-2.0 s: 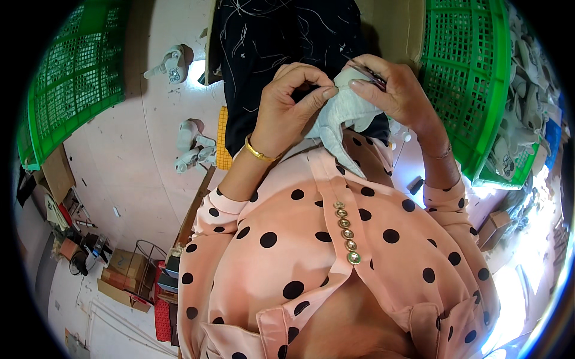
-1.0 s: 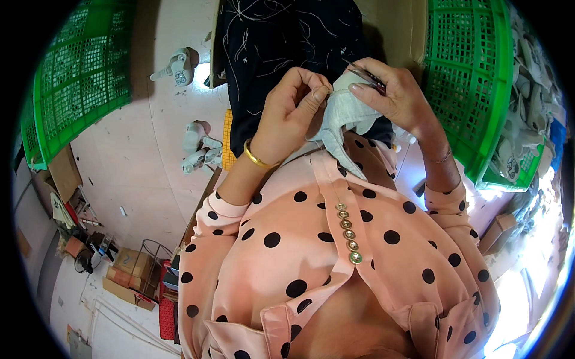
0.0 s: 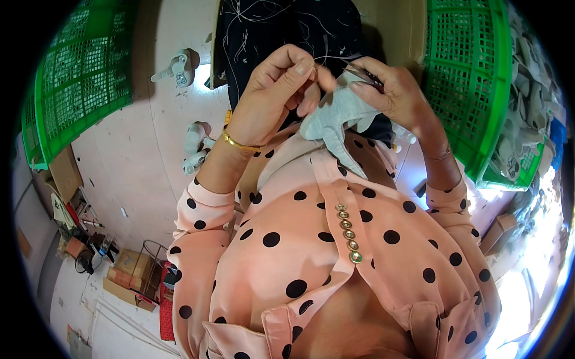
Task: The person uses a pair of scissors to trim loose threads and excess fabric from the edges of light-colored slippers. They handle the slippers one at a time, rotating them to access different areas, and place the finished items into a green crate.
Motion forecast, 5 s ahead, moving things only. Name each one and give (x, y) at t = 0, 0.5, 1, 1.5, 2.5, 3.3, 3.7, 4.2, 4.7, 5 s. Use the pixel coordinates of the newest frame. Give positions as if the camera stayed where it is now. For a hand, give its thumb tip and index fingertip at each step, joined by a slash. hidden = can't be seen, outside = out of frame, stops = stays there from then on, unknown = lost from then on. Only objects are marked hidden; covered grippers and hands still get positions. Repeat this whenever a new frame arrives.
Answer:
light grey fabric slipper upper with strap: (341, 113) (343, 112) (348, 126) (338, 123) (352, 134) (355, 130) (341, 127) (353, 96) (348, 127) (342, 131)
small metal thread scissors: (366, 76) (372, 83) (373, 98) (360, 90) (376, 143) (369, 139) (362, 162) (404, 116) (369, 86) (359, 96)
left hand: (313, 67)/(318, 68) (343, 67)/(330, 94) (351, 79)/(345, 104) (293, 81)/(313, 47) (332, 150)/(337, 145) (337, 132)/(334, 130) (291, 91)/(297, 93) (355, 127)/(369, 106) (349, 114)/(338, 123) (340, 108)/(331, 130)
right hand: (350, 89)/(353, 74) (353, 91)/(357, 72) (370, 106)/(393, 105) (354, 97)/(378, 96) (368, 158)/(398, 148) (367, 156)/(395, 145) (347, 173)/(361, 165) (397, 121)/(400, 115) (350, 85)/(360, 96) (347, 99)/(351, 92)

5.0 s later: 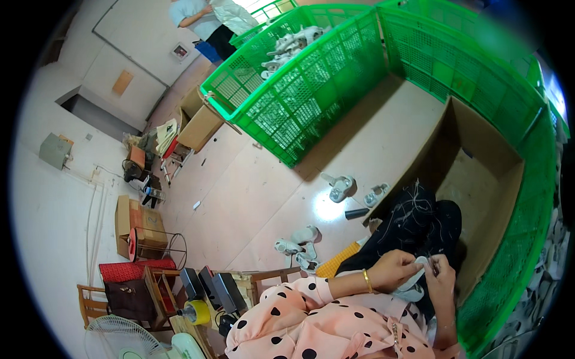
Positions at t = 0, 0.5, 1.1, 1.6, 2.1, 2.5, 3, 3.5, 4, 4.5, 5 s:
light grey fabric slipper upper with strap: (414, 281) (411, 277) (412, 278) (411, 281) (414, 282) (410, 280) (411, 279) (429, 248) (414, 277) stops
small metal thread scissors: (434, 267) (438, 269) (433, 264) (432, 267) (427, 255) (432, 265) (442, 258) (446, 263) (459, 251) (434, 254) (435, 259)
left hand: (422, 266)/(410, 277) (413, 253)/(409, 265) (414, 256)/(410, 266) (414, 261)/(414, 266) (416, 265)/(413, 273) (414, 262)/(412, 268) (412, 273)/(416, 267) (421, 268)/(429, 253) (422, 260)/(424, 259) (418, 258)/(422, 254) (417, 264)/(423, 263)
right hand: (428, 265)/(431, 262) (430, 272)/(443, 275) (426, 267)/(444, 274) (427, 269)/(443, 274) (429, 263)/(439, 255) (421, 266)/(427, 262) (431, 256)/(440, 266) (433, 260)/(440, 261) (445, 249)/(451, 255) (428, 259)/(447, 264) (429, 262)/(445, 264)

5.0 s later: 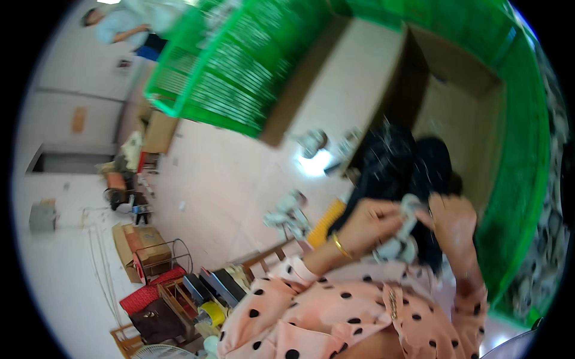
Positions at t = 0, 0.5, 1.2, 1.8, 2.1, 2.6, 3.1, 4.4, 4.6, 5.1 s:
light grey fabric slipper upper with strap: (402, 235) (401, 235) (396, 236) (411, 234) (410, 235) (422, 240) (421, 238) (425, 235) (424, 236) (422, 239)
small metal thread scissors: (424, 209) (431, 206) (409, 220) (461, 206) (460, 205) (454, 214) (461, 197) (445, 210) (456, 202) (455, 205)
left hand: (403, 219)/(411, 216) (406, 220)/(410, 217) (393, 211)/(399, 206) (332, 203)/(330, 189) (367, 208)/(367, 192) (428, 208)/(430, 204) (420, 216)/(424, 209) (427, 207)/(429, 203) (424, 206)/(425, 203) (433, 216)/(432, 215)
right hand: (418, 213)/(437, 213) (426, 209)/(432, 205) (406, 223)/(414, 219) (448, 205)/(447, 215) (449, 205)/(443, 215) (444, 211)/(447, 225) (450, 199)/(445, 212) (440, 213)/(458, 222) (444, 211)/(458, 216) (444, 207)/(441, 209)

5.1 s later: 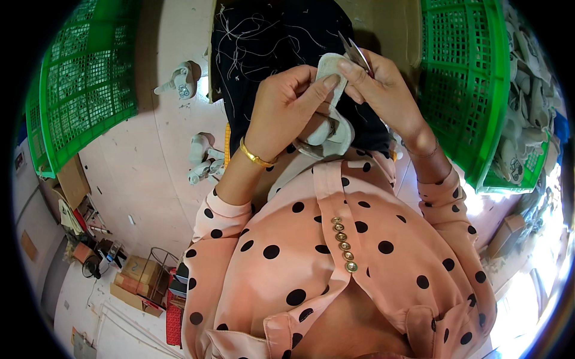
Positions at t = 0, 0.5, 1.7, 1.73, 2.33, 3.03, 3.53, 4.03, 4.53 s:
light grey fabric slipper upper with strap: (329, 118) (319, 129) (330, 121) (329, 122) (331, 116) (333, 121) (324, 140) stops
small metal thread scissors: (358, 56) (343, 85) (345, 69) (343, 68) (357, 44) (360, 49) (335, 110) (333, 111) (347, 93)
left hand: (328, 83)/(330, 82) (306, 78)/(312, 97) (316, 88)/(315, 85) (317, 89)/(314, 81) (316, 102)/(312, 86) (317, 113)/(315, 107) (311, 126)/(309, 123) (313, 131)/(310, 126) (314, 133)/(311, 126)
right hand: (338, 65)/(340, 69) (337, 94)/(372, 88) (327, 80)/(331, 81) (326, 80)/(331, 81) (340, 54)/(348, 71) (342, 55)/(343, 68) (329, 122)/(361, 113) (327, 121)/(357, 112) (332, 113)/(348, 105)

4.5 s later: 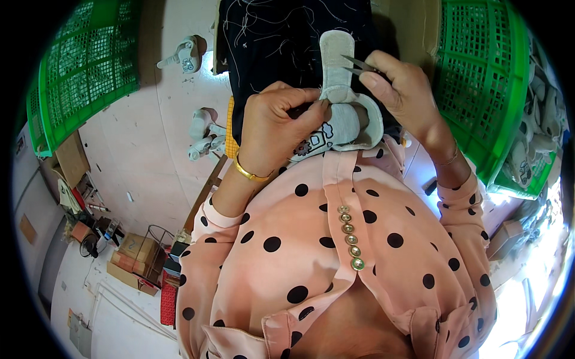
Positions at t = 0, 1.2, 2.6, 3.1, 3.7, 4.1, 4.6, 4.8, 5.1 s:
light grey fabric slipper upper with strap: (341, 117) (336, 115) (336, 118) (337, 108) (368, 28) (391, 73) (376, 75) (364, 80) (357, 90)
small metal thread scissors: (366, 68) (359, 63) (364, 78) (368, 61) (451, 41) (442, 9) (407, 15) (393, 18) (375, 25)
left hand: (326, 107)/(323, 99) (324, 95)/(325, 93) (322, 97)/(324, 92) (338, 92)/(333, 92) (356, 71)/(352, 59) (369, 96)/(365, 62) (352, 62)/(351, 50) (322, 41)/(328, 32) (334, 62)/(327, 52)
right hand: (348, 86)/(365, 82) (335, 73)/(351, 74) (350, 91)/(353, 87) (341, 63)/(348, 53) (391, 39)/(399, 9) (419, 25)/(389, 24) (385, 25)/(359, 27) (378, 28)/(352, 29) (365, 37)/(339, 39)

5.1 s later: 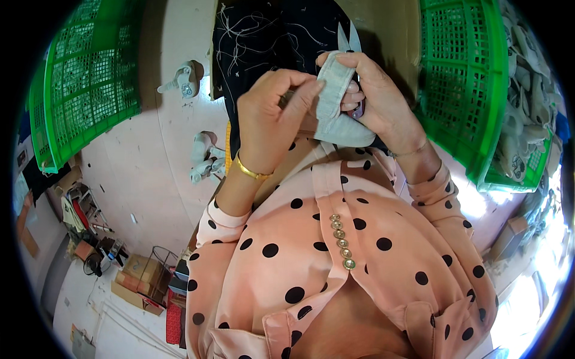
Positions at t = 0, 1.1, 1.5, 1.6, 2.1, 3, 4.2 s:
light grey fabric slipper upper with strap: (337, 109) (326, 107) (314, 90) (311, 89) (305, 102) (322, 126) (318, 128)
small metal thread scissors: (349, 46) (350, 42) (370, 56) (366, 57) (366, 109) (377, 99) (339, 127)
left hand: (314, 86)/(307, 77) (313, 122)/(301, 104) (302, 127)/(305, 118) (296, 130)/(302, 116) (319, 144)/(309, 120) (295, 125)/(298, 114) (304, 140)/(308, 133)
right hand: (341, 59)/(318, 63) (342, 52)/(316, 69) (356, 67)/(348, 69) (352, 72)/(345, 70) (345, 118)/(347, 89) (365, 111)/(372, 94) (334, 141)/(363, 141)

